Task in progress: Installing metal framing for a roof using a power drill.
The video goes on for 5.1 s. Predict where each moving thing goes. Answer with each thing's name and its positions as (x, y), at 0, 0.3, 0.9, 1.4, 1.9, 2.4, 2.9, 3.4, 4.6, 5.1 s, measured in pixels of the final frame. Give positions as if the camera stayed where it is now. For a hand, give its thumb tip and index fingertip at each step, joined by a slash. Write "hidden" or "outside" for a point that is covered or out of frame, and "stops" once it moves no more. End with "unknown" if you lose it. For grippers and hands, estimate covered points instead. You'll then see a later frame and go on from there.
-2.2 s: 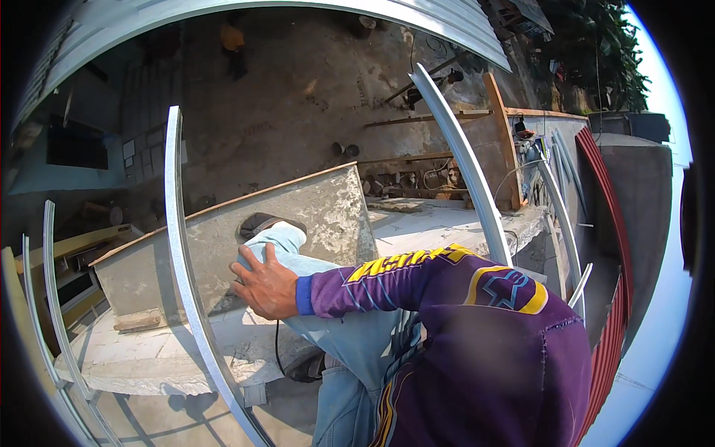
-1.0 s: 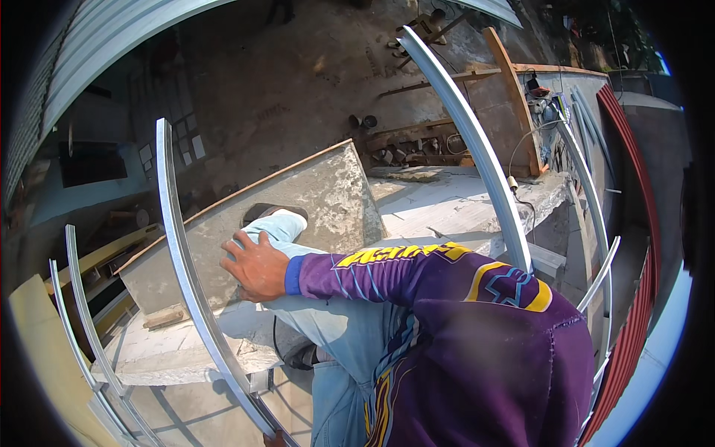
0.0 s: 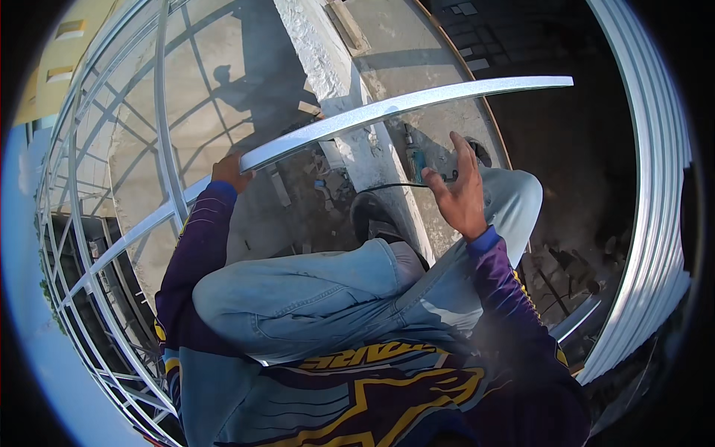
left hand: (253, 174)/(242, 157) (259, 176)/(249, 156) (237, 165)/(229, 152) (232, 163)/(223, 150) (233, 168)/(223, 156) (235, 168)/(225, 155) (235, 166)/(227, 153) (233, 167)/(224, 154) (234, 166)/(227, 150) (264, 177)/(251, 158)
right hand: (432, 170)/(458, 135) (317, 181)/(348, 149) (372, 172)/(383, 155) (376, 176)/(390, 161) (363, 178)/(365, 174) (367, 172)/(366, 175) (365, 172)/(366, 175) (366, 171)/(372, 167) (476, 160)/(484, 150) (393, 98)/(398, 74)

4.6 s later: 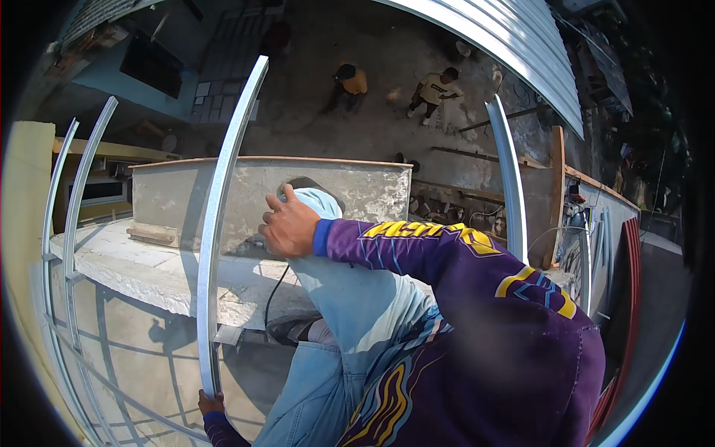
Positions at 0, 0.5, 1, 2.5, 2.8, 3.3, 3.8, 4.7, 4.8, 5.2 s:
left hand: (221, 393)/(206, 390) (234, 383)/(216, 383) outside (318, 426)/(316, 411) (309, 437)/(305, 422) (306, 433)/(303, 421) (309, 435)/(306, 421) (350, 428)/(333, 418) (360, 427)/(343, 416) outside
right hand: (270, 229)/(264, 215) (199, 272)/(184, 255) (198, 263)/(208, 244) (200, 351)/(192, 340) (197, 348)/(187, 336) (192, 343)/(183, 332) (192, 346)/(183, 333) (210, 356)/(202, 347) (222, 358)/(213, 352) (235, 381)/(215, 370)

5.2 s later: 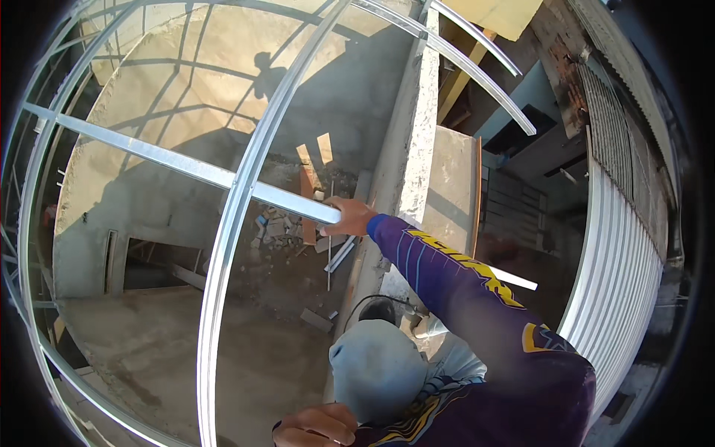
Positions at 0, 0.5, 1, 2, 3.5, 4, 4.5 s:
left hand: outside/(332, 433) (427, 402)/(444, 381) (452, 397)/(492, 361) (421, 388)/(457, 380) unknown
right hand: (327, 231)/(329, 199) (416, 241)/(418, 236) (428, 230)/(425, 242) (434, 233)/(434, 245) (479, 173)/(476, 166) unknown

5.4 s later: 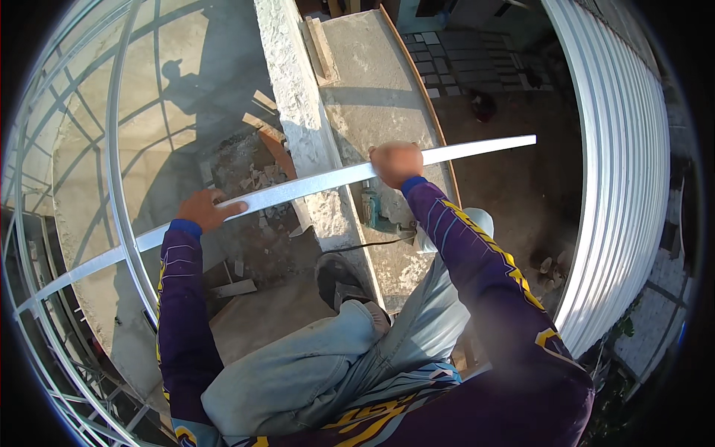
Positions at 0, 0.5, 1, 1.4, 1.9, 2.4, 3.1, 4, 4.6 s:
left hand: (243, 204)/(218, 202) (240, 213)/(214, 190) (234, 211)/(209, 210) (233, 195)/(212, 206) (233, 197)/(214, 206) (219, 220)/(193, 202) (217, 223)/(192, 207) stops
right hand: (372, 152)/(383, 164) (369, 148)/(380, 158) (370, 151)/(380, 161) (378, 150)/(385, 162) (380, 154)/(389, 164) (376, 151)/(385, 157) (379, 144)/(387, 150) stops

